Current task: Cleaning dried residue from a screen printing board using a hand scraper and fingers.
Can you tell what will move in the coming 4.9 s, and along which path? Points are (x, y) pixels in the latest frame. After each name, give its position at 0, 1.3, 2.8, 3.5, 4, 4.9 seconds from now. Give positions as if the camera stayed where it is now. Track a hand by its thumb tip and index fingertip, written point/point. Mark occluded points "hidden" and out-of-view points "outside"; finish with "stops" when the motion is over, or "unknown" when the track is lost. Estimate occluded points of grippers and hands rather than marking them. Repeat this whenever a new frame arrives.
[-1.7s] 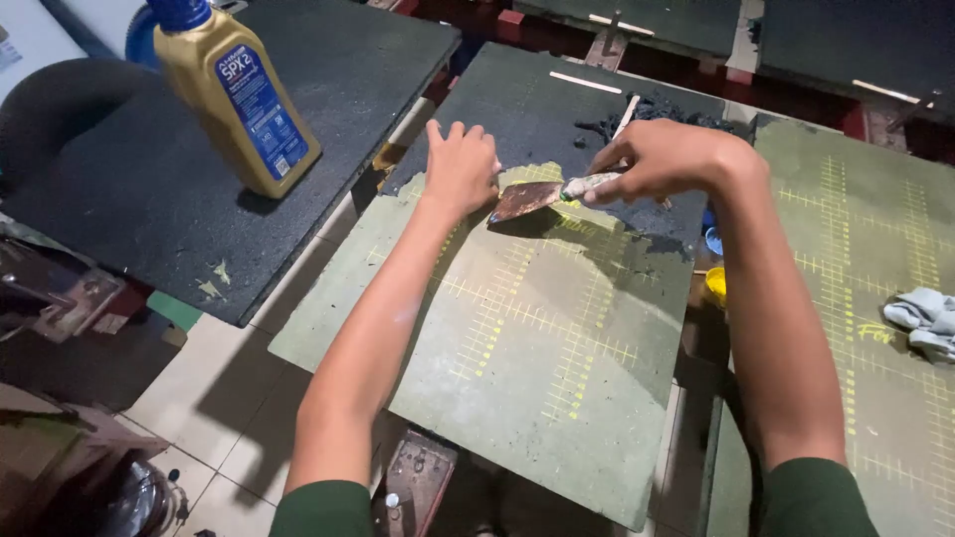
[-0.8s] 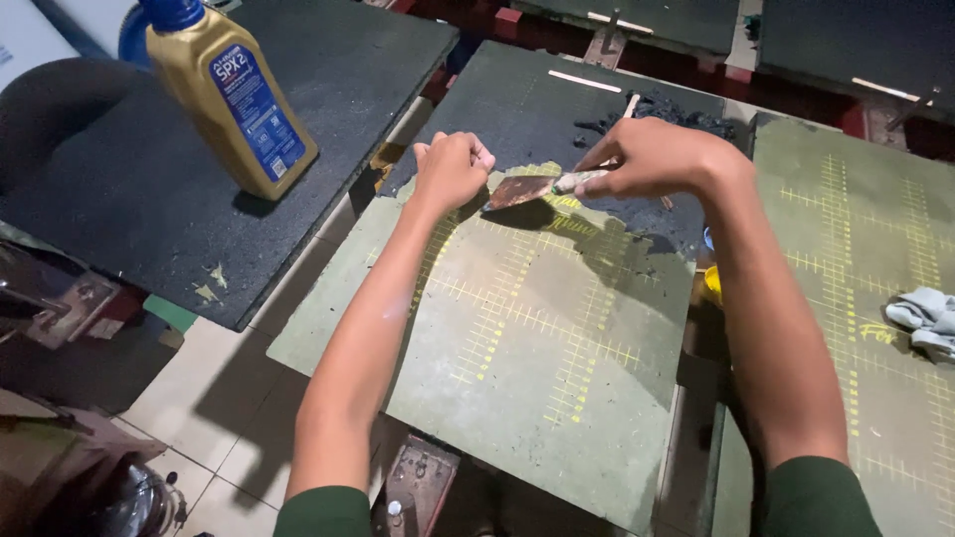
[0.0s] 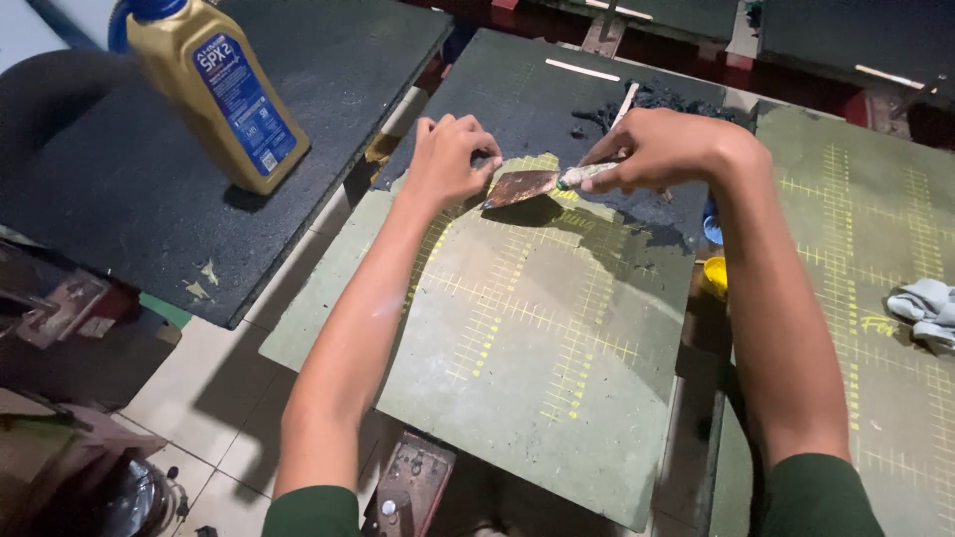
metal hand scraper: (554, 180) (570, 174) (579, 175) stops
right hand: (585, 188)/(582, 166) (603, 180)/(601, 157) (610, 185)/(607, 156) stops

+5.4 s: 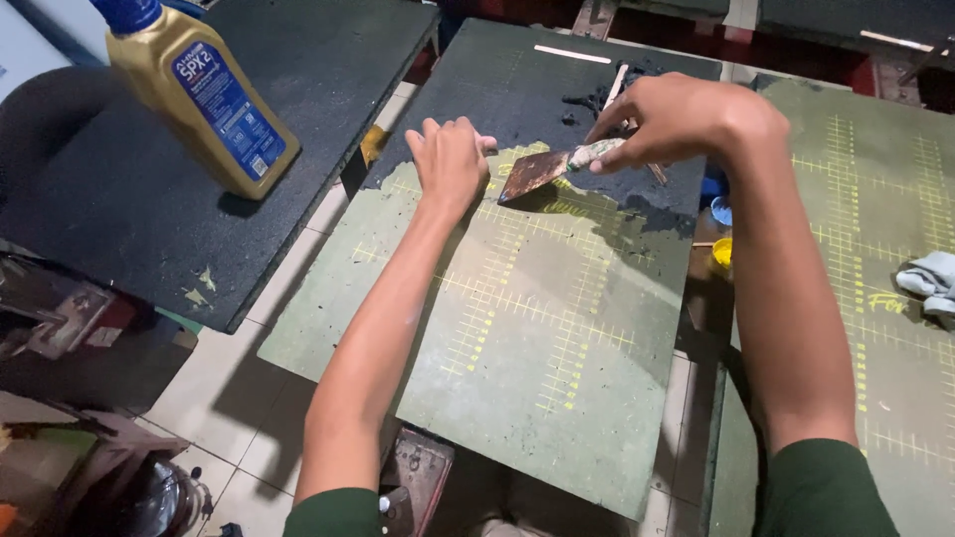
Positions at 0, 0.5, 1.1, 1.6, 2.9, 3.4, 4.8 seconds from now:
left hand: (490, 138)/(469, 151) (467, 97)/(461, 104) (480, 140)/(459, 147) (473, 135)/(454, 117) (474, 130)/(456, 140) (488, 147)/(466, 159) (474, 152)/(463, 149)

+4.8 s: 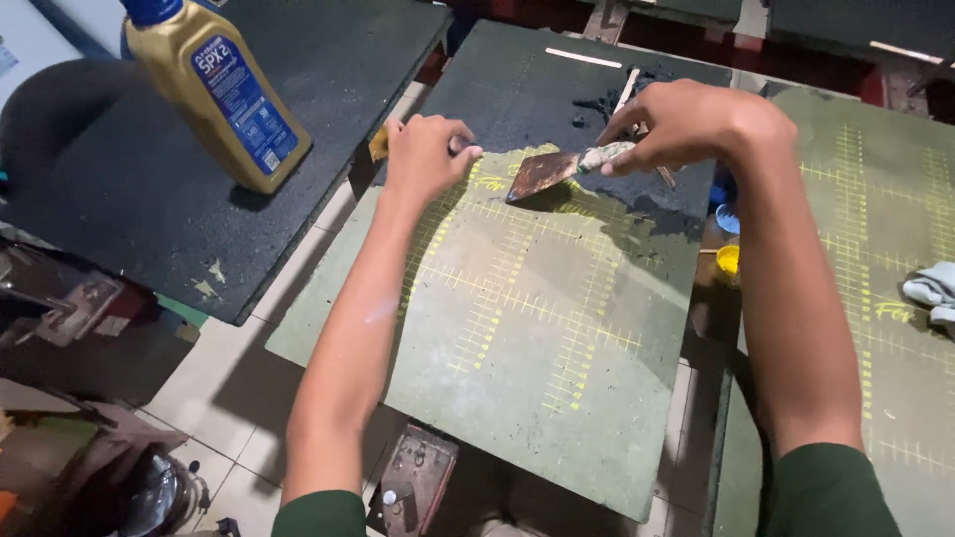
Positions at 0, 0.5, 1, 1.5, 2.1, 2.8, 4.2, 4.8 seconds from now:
left hand: (481, 152)/(471, 148) (475, 147)/(460, 149) (457, 146)/(467, 158) (488, 149)/(475, 146) (482, 145)/(461, 150) (487, 154)/(477, 132) (443, 121)/(438, 99) (429, 91)/(430, 87)

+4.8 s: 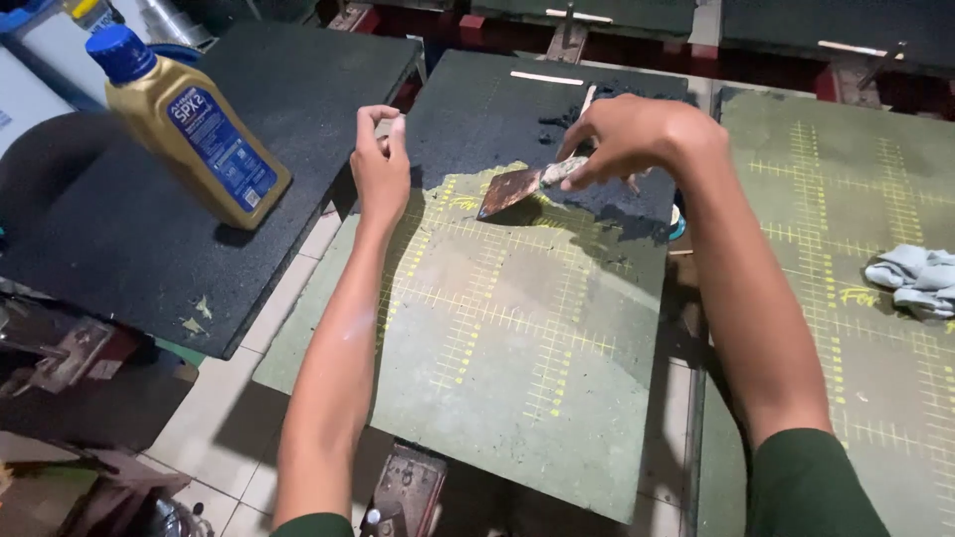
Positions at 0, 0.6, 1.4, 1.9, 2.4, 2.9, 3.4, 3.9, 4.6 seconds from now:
metal hand scraper: (539, 179) (615, 154) (738, 57) (808, 2) (726, 22) (643, 35) (674, 35) (704, 35) (659, 35)
left hand: (396, 122)/(396, 119) (513, 144)/(478, 134) (608, 123)/(639, 132) (615, 130)/(634, 113) (599, 122)/(638, 83) (571, 93)/(576, 84) (551, 91)/(551, 82) (586, 91)/(570, 101) (629, 104)/(607, 49)
right hand: (568, 191)/(560, 163) (629, 149)/(638, 99) (752, 8)/(791, 20) (780, 3)/outside (696, 46)/(713, 21) (629, 51)/(650, 34) unknown

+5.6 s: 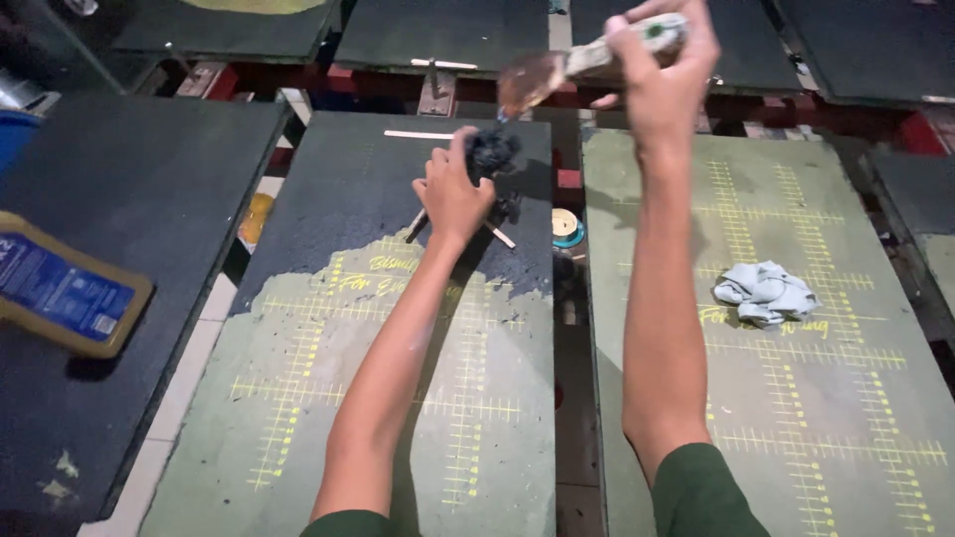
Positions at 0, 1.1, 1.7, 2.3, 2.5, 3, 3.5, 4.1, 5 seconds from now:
metal hand scraper: (571, 63) (511, 111) (530, 108) (509, 84) (509, 87) (526, 157) (531, 178) (546, 176) (555, 179)
wooden popsicle stick: (416, 224) (433, 142) (436, 184) (447, 186) (445, 187) (432, 201) (415, 116) (452, 155) (462, 149)
wooden popsicle stick: (498, 233) (498, 233) (498, 233) (498, 233) (498, 233) (498, 233) (498, 233) (498, 233) (473, 179)
clump of black residue scrapings: (492, 152) (471, 186) stops
left hand: (482, 182)/(476, 142) (435, 144)/(446, 106) (445, 202)/(421, 176) (448, 223)/(427, 148) (446, 222)/(428, 149) (439, 232)/(426, 181) (417, 160)/(409, 144) (439, 168)/(431, 154) (471, 212)/(480, 218)
right hand: (613, 31)/(632, 24) (490, 118)/(500, 106) (545, 85)/(554, 64) (541, 52)/(559, 34) (538, 53)/(555, 33) (513, 147)/(515, 116) (509, 173)/(506, 138) (532, 160)/(530, 125) (543, 160)/(542, 124)

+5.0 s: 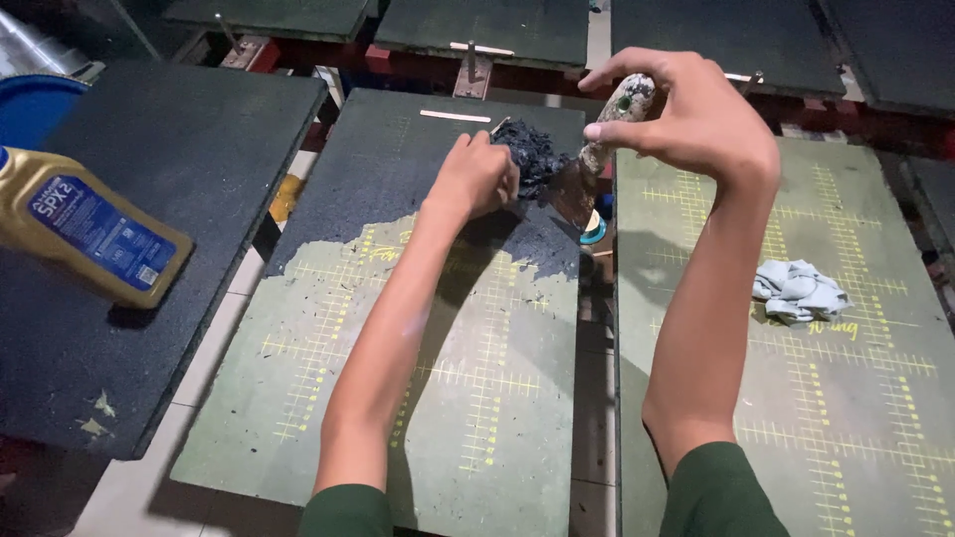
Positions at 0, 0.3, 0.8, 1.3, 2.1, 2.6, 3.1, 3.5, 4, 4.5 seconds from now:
metal hand scraper: (595, 154) (623, 139) (478, 127) (422, 164) (509, 101) (678, 64) (503, 118) (409, 156) (417, 196) (417, 233)
wooden popsicle stick: (498, 128) (481, 116) (429, 228) (412, 222) (417, 164) (462, 134) (423, 158) stops
wooden popsicle stick: (502, 141) (504, 122) (442, 226) (433, 217) (417, 188) (474, 140) (452, 146) stops
left hand: (501, 193)/(511, 198) (497, 127)/(515, 111) (430, 226)/(428, 220) (403, 224)/(409, 189) (397, 186)/(401, 181) (458, 135)/(456, 135) (344, 215)/(366, 200) (316, 228)/(338, 224) (350, 233)/(349, 225) (318, 217)/(301, 202)
right hand: (586, 133)/(587, 98) (621, 115)/(624, 67) (464, 88)/(472, 78) (424, 94)/(440, 108) outside (798, 26)/(773, 34) (575, 27)/(550, 55) (426, 79)/(429, 87) (444, 178)/(460, 164) (419, 243)/(435, 221)

